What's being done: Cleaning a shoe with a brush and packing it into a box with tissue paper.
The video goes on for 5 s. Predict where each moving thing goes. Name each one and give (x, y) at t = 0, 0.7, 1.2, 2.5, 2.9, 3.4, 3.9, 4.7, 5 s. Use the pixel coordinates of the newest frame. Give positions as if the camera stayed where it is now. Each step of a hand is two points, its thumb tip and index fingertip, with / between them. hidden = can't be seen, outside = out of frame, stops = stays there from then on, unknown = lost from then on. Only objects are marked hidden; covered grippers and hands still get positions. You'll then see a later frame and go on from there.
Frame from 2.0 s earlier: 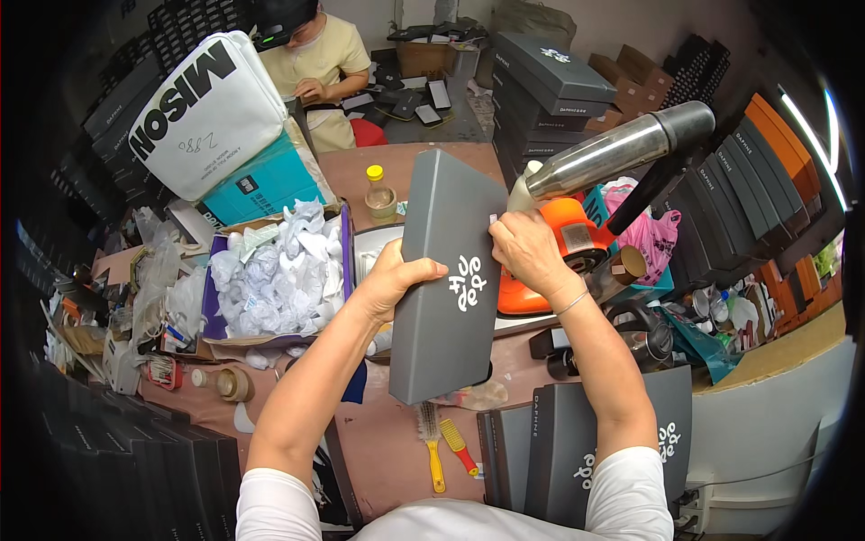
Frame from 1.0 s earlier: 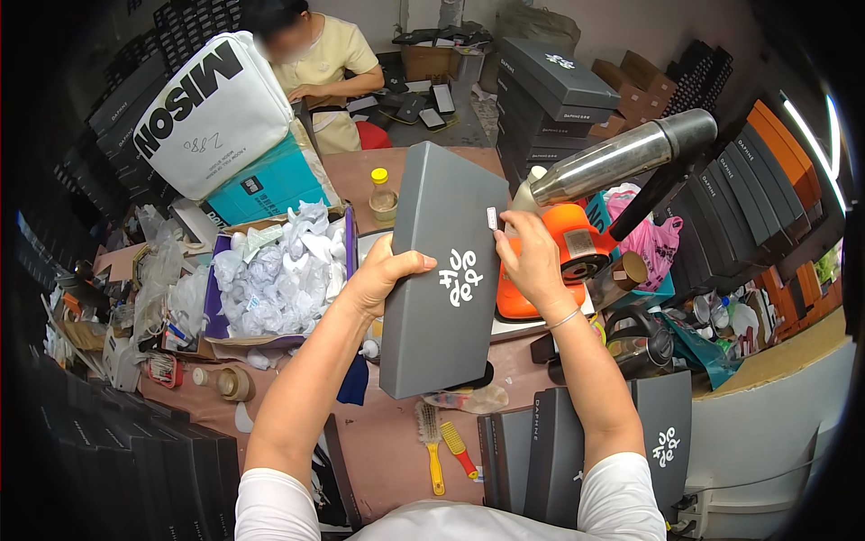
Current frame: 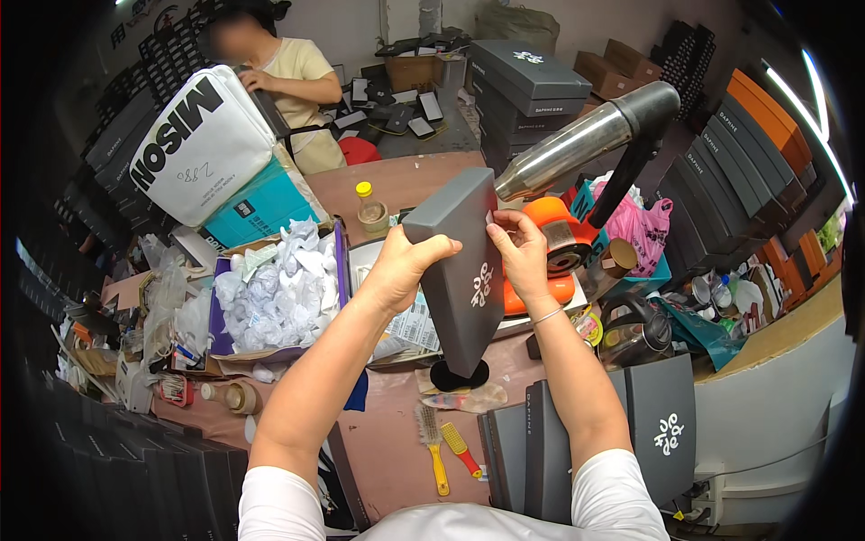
grey shoebox lid with white logo: (459, 268) (457, 301) (452, 293) (444, 291) (444, 302) (436, 301) (433, 308) (427, 329) (429, 267)
small white sticker: (489, 219) (478, 238) (476, 234) (474, 240) (478, 246) (472, 245) (470, 254) (465, 269) (466, 236)
left hand: (455, 242)/(459, 228) (421, 250)/(431, 242) (422, 246)/(432, 238) (431, 253)/(437, 243) (435, 261)/(444, 247) (416, 248)/(426, 242) (425, 270)/(437, 249) (402, 249)/(412, 249) (437, 268)/(435, 255)
right hand: (489, 226)/(494, 214) (478, 237)/(482, 229) (478, 241)/(482, 220) (480, 243)/(480, 226) (483, 245)/(487, 243) (481, 245)/(482, 239) (474, 257)/(480, 256) (474, 266)/(476, 261) (473, 242)/(467, 241)

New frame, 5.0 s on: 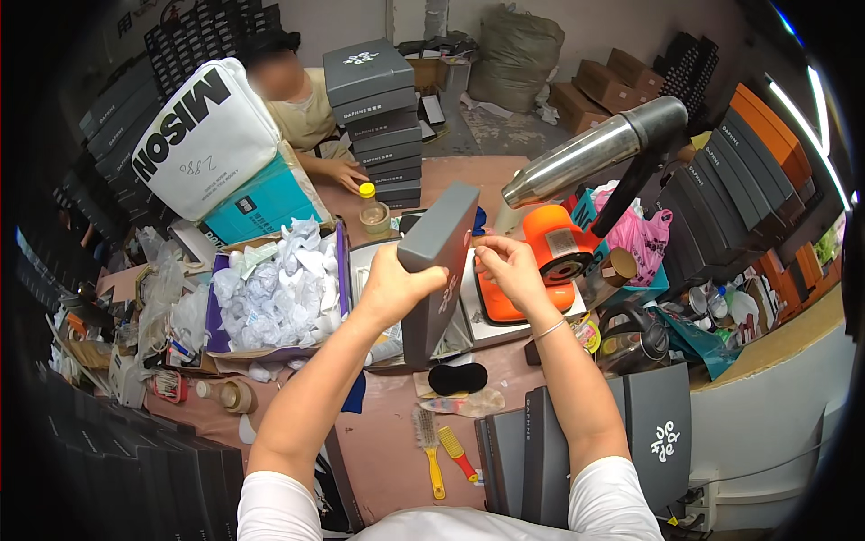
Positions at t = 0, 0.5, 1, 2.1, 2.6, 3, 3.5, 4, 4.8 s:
grey shoebox lid with white logo: (435, 270) (455, 254) (449, 263) (441, 270) (412, 248) (444, 273) (465, 275) (462, 265) (451, 267)
small white sticker: (470, 241) (475, 240) (480, 239) (473, 242) (488, 237) hidden hidden hidden hidden
left hand: (444, 272)/(441, 259) (459, 307)/(448, 290) (453, 286)/(449, 273) (441, 275)/(438, 263) (385, 230)/(389, 213) (395, 213)/(404, 208) (403, 205)/(410, 203) (411, 199)/(421, 196) (415, 196)/(422, 197)
right hand: (478, 248)/(471, 246) (478, 240)/(469, 245) (484, 232)/(482, 240) (477, 235)/(476, 241) (494, 230)/(491, 228) (518, 222)/(508, 228) (511, 227)/(511, 232) (534, 251)/(537, 259) (513, 312)/(510, 276)

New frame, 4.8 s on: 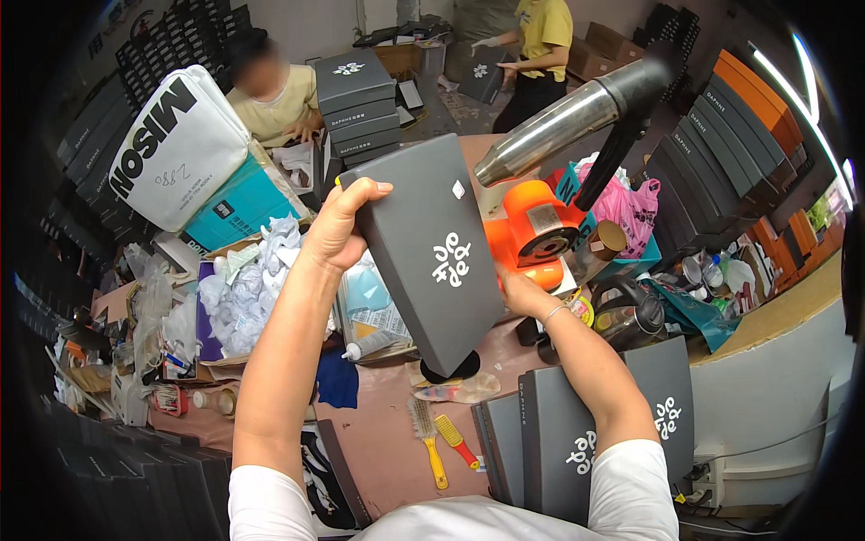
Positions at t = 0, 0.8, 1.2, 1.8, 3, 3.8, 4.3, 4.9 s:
grey shoebox lid with white logo: (428, 253) (439, 248) (377, 323) (372, 516) (375, 537) (370, 540) (362, 536) (361, 524)
left hand: (384, 183)/(393, 182) (395, 178)/(402, 180) (293, 295)/(316, 273) (303, 501)/(281, 471) (328, 523)/(286, 498) (324, 526)/(282, 497) (320, 519)/(279, 489) (317, 509)/(277, 476)
right hand: (503, 293)/(497, 257) (506, 291)/(495, 261) (495, 284)/(490, 277) (356, 495)/(356, 485) (353, 516)/(341, 512) (348, 519)/(338, 513) (342, 512)/(334, 506) (340, 500)/(332, 495)

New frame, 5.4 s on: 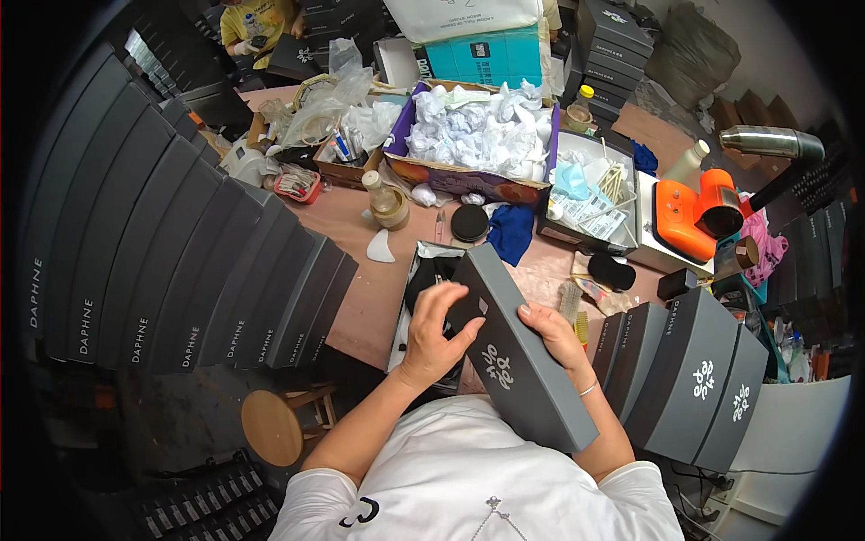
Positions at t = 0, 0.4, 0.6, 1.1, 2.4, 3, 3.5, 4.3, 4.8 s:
grey shoebox lid with white logo: (520, 352) (515, 354) (515, 356) (512, 356) (514, 354) (512, 355) (513, 353) (519, 307) (444, 322)
left hand: (477, 322)/(467, 294) (479, 322)/(475, 312) (478, 320)/(474, 314) (467, 322)/(465, 318) (471, 315)/(468, 313) (473, 317)/(467, 314) (469, 317)/(466, 314) (443, 293)/(446, 266) (462, 331)/(457, 311)
right hand: (520, 309)/(502, 312) (511, 310)/(496, 313) (510, 311)/(494, 314) (505, 315)/(488, 315) (507, 313)/(490, 312) (506, 312)/(490, 313) (507, 312)/(488, 314) (578, 276)/(551, 270) (504, 359)/(503, 342)

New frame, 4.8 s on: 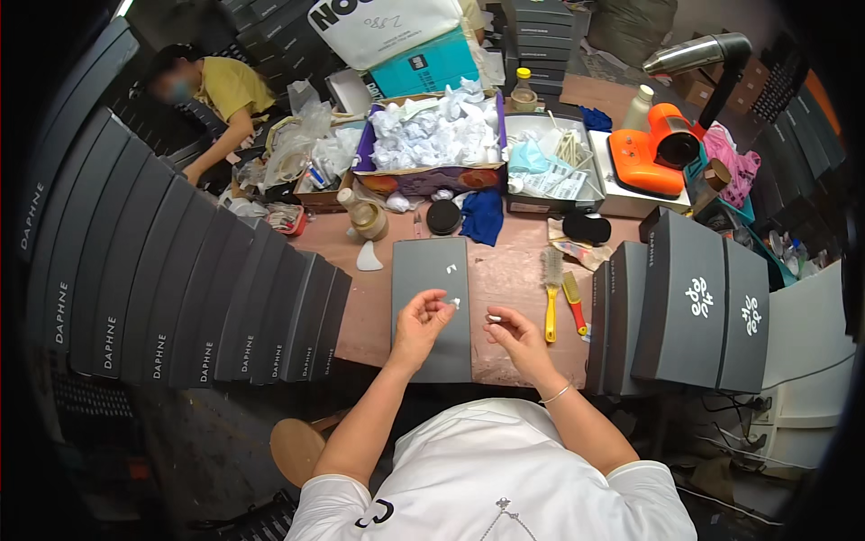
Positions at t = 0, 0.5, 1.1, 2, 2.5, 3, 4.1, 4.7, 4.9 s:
grey shoebox lid with white logo: (431, 308) (431, 308) (431, 308) (478, 324) (436, 307) (429, 301) (415, 303) stops
small crumpled wiping cloth: hidden hidden hidden hidden hidden hidden (366, 200) (373, 193) (393, 214)
left hand: (445, 308)/(438, 293) (504, 382)/(505, 373) (473, 352)/(474, 343) (464, 330)/(449, 304) (412, 311)/(400, 295) (410, 305)/(399, 300) (410, 329)/(396, 332) (406, 332)/(387, 327) (385, 292)/(365, 277)
right hand: (491, 326)/(488, 311) (554, 404)/(548, 407) (607, 436)/(607, 434) (607, 432)/(605, 430) (611, 434)/(610, 438) (599, 436)/(602, 433) (375, 208)/(373, 204) (383, 197)/(382, 193) (398, 230)/(401, 225)

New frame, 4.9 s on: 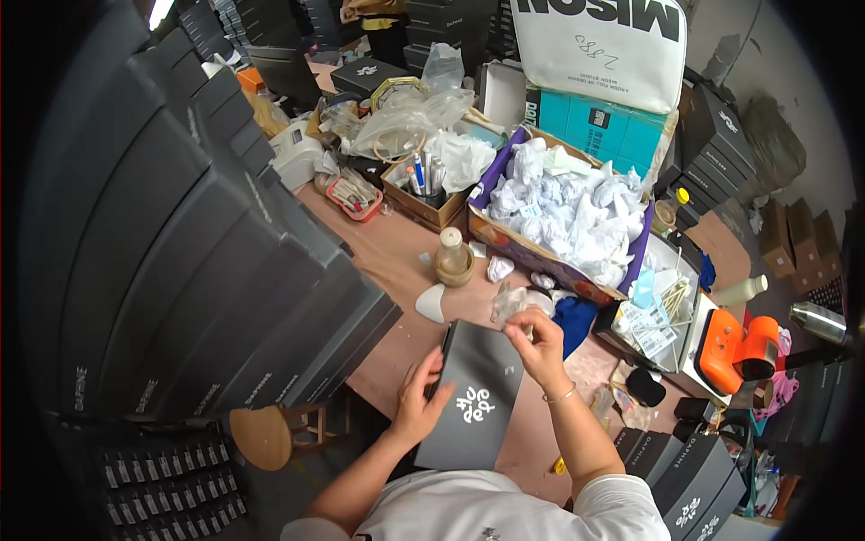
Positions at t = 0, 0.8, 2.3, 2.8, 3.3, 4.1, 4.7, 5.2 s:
small crumpled wiping cloth: (508, 306) (494, 369) (453, 245) (453, 239) (477, 237) (503, 369) stops
left hand: (452, 383)/(436, 350) (449, 394)/(433, 370) (444, 416)/(433, 398) (445, 414)/(433, 397) (448, 426)/(427, 424) (435, 415)/(417, 410) stops
right hand: (504, 329)/(508, 324) (493, 346)/(493, 341) (455, 233)/(456, 227) (455, 250)/(457, 226) (472, 247)/(480, 228) (504, 379)/(504, 370) (493, 382)/(496, 382) (496, 378)/(500, 380)

